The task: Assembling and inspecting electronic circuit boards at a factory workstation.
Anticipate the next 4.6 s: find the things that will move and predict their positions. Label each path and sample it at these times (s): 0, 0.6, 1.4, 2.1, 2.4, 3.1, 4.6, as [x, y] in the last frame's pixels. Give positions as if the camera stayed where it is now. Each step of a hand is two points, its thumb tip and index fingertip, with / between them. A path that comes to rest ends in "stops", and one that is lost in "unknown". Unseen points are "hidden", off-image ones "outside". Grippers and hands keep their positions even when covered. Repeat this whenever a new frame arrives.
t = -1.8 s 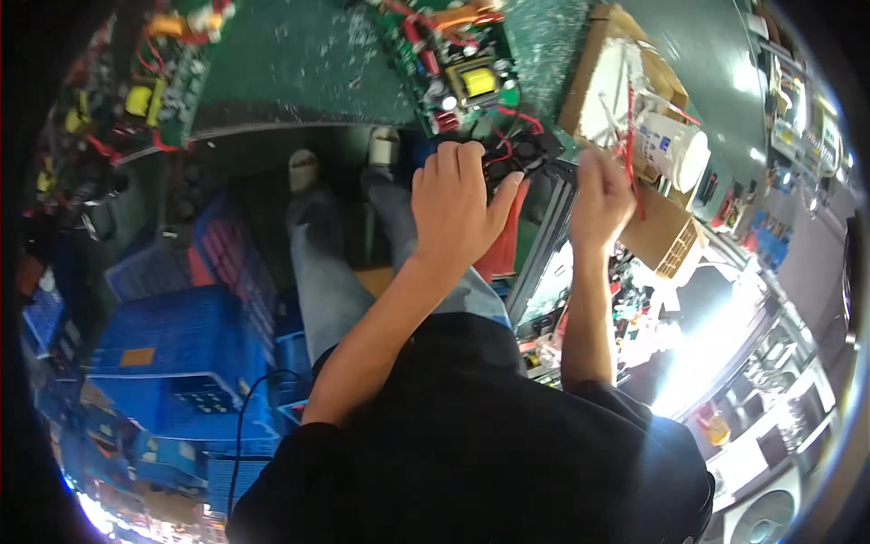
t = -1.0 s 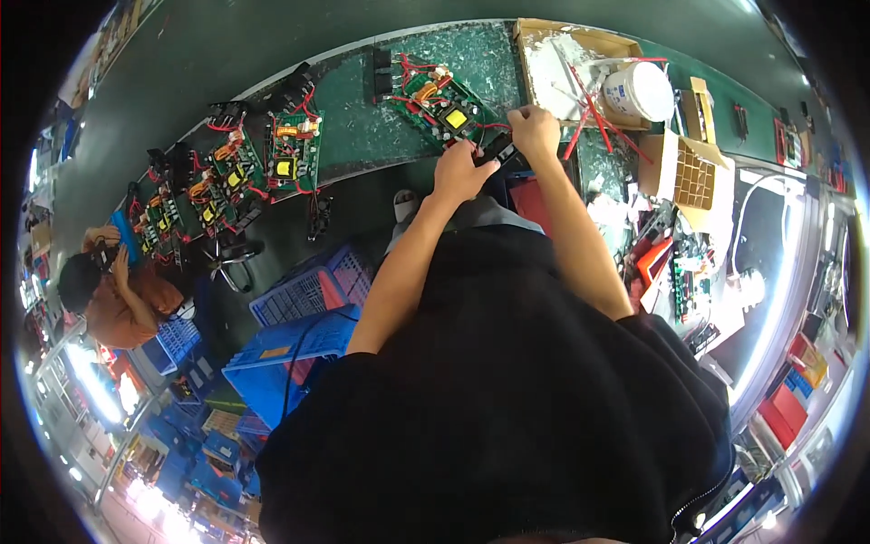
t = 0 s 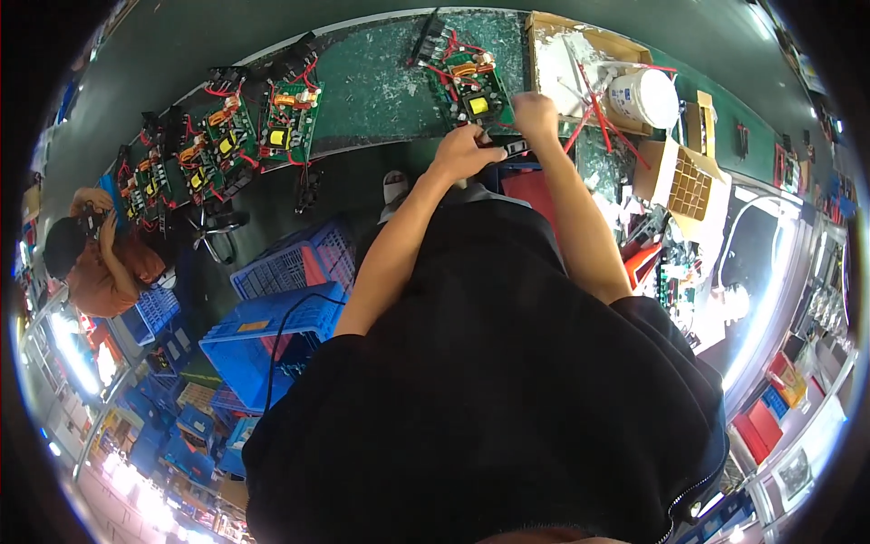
green circuit board with wired black fan and socket panels: [472, 91] [462, 92] [459, 92] [462, 98] [469, 101] [469, 99] [450, 90]
left hand: [498, 155]/[479, 150] [493, 158]/[464, 157] [478, 127]/[477, 116] [467, 155]/[441, 147] [478, 164]/[449, 143] [471, 167]/[456, 146] [468, 166]/[451, 167]
right hand: [522, 96]/[518, 101] [518, 41]/[517, 47] [492, 127]/[492, 122] [484, 139]/[483, 130] [484, 135]/[477, 126] [488, 124]/[479, 119] [591, 203]/[597, 188]

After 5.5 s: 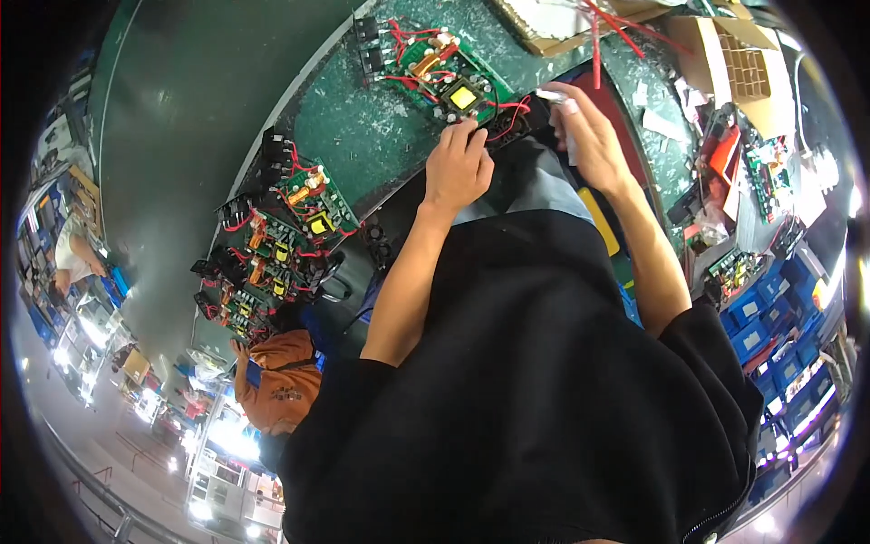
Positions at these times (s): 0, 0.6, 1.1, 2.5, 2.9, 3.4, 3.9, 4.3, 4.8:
small white glue tube: [565, 120] [497, 115] [495, 114] [500, 145] [502, 144] [494, 148] [490, 147] [514, 148] [660, 86]
left hand: [487, 149]/[490, 132] [485, 163]/[487, 135] [483, 162]/[486, 135] [480, 159]/[483, 140] [479, 160]/[484, 137] [479, 161]/[486, 137] [482, 159]/[486, 134] [480, 162]/[486, 137] [465, 138]/[450, 127]
right hand: [567, 102]/[549, 87] [500, 128]/[510, 124] [494, 123]/[508, 120] [495, 113]/[487, 133] [502, 120]/[493, 140] [496, 109]/[487, 123] [496, 109]/[488, 119] [523, 117]/[517, 131] [662, 90]/[667, 87]

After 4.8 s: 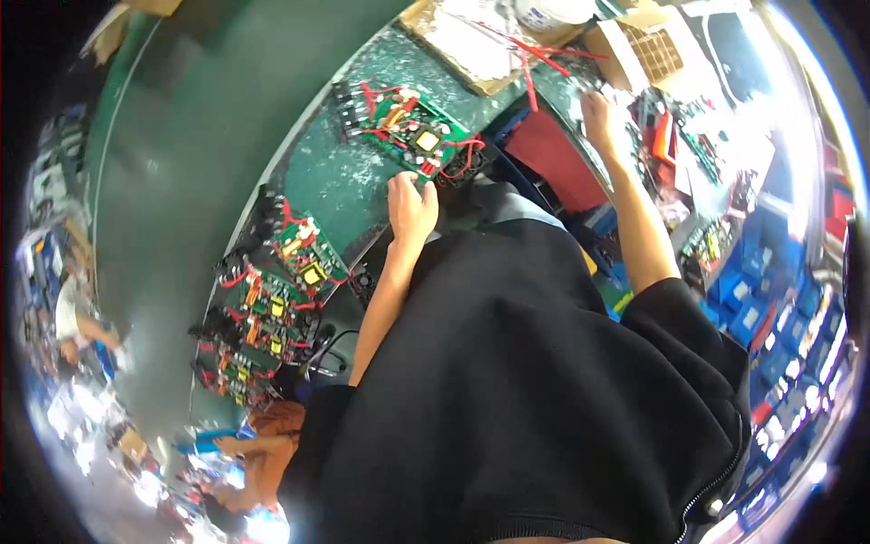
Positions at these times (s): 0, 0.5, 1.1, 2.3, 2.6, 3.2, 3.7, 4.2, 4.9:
green circuit board with wired black fan and socket panels: [416, 131] [401, 139] [396, 152] [407, 144] stops
long red brush with white paste: [534, 53] [534, 53] [518, 46] [470, 61] [467, 70] [470, 72] [479, 76] [482, 74] [488, 80]
left hand: [433, 182]/[418, 175] [342, 112]/[318, 126] [325, 159]/[317, 177] [447, 166]/[376, 150] stops
right hand: [591, 100]/[595, 97] [468, 165]/[481, 162] [547, 68]/[544, 73] [523, 54]/[520, 55] [520, 62]/[515, 63] [520, 62]/[519, 61] [531, 65]/[528, 65] [533, 65]/[530, 62] [538, 66]/[537, 64]

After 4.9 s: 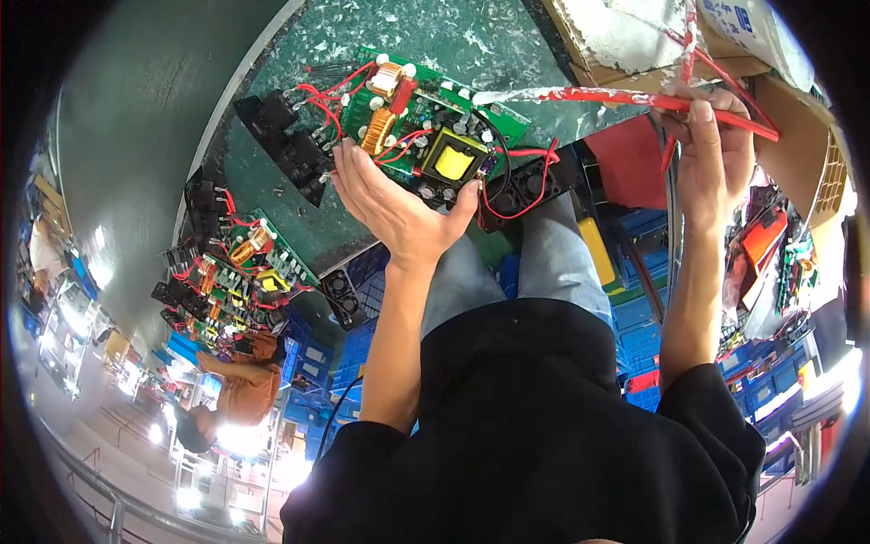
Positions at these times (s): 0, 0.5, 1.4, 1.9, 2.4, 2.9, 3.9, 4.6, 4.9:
green circuit board with wired black fan and socket panels: [428, 136] [425, 139] [425, 139] [423, 138] [424, 132] [433, 115] [418, 120] [438, 108] [441, 108]
long red brush with white paste: [632, 97] [637, 97] [646, 114] [641, 113] [748, 57] [706, 58] stops
left hand: [480, 180]/[358, 144] [478, 181]/[359, 144] [477, 180]/[356, 145] [478, 179]/[356, 144] [453, 205]/[373, 182] [323, 146]/[303, 148] [358, 153]/[323, 111] [380, 127]/[377, 118] [376, 129]/[362, 112]
right hand: [710, 103]/[706, 94] [712, 111]/[711, 93] [718, 128]/[722, 115] [718, 129]/[717, 113] [773, 96]/[754, 77] [540, 146]/[540, 141] [440, 133]/[444, 127] [531, 128]/[541, 129] [535, 120]/[529, 117]

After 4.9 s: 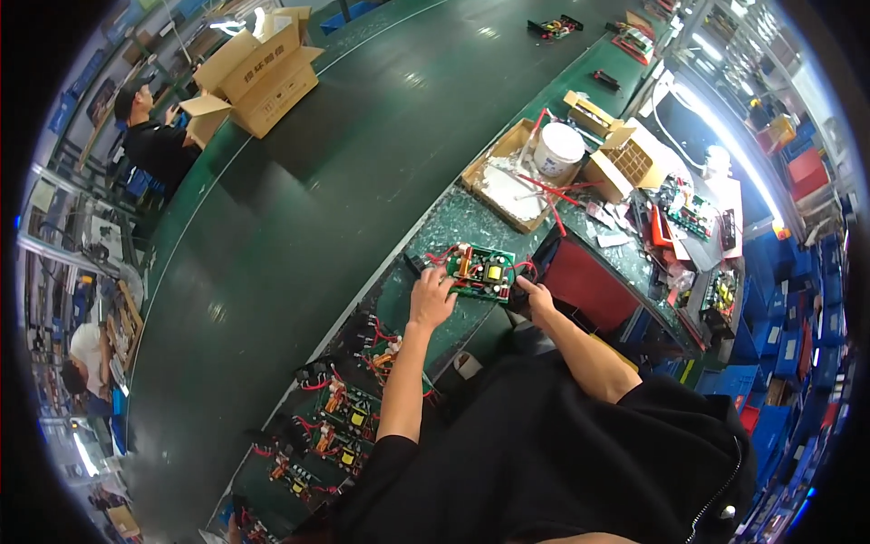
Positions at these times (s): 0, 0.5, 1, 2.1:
green circuit board with wired black fan and socket panels: [481, 271] [481, 276] [468, 284] [276, 498]
left hand: [456, 289]/[448, 280] [426, 270]/[416, 274] [402, 292]/[386, 300] [247, 479]/[231, 473]
right hand: [522, 275]/[520, 280] [525, 272]/[522, 277] [516, 267]/[517, 270] [304, 513]/[304, 517]

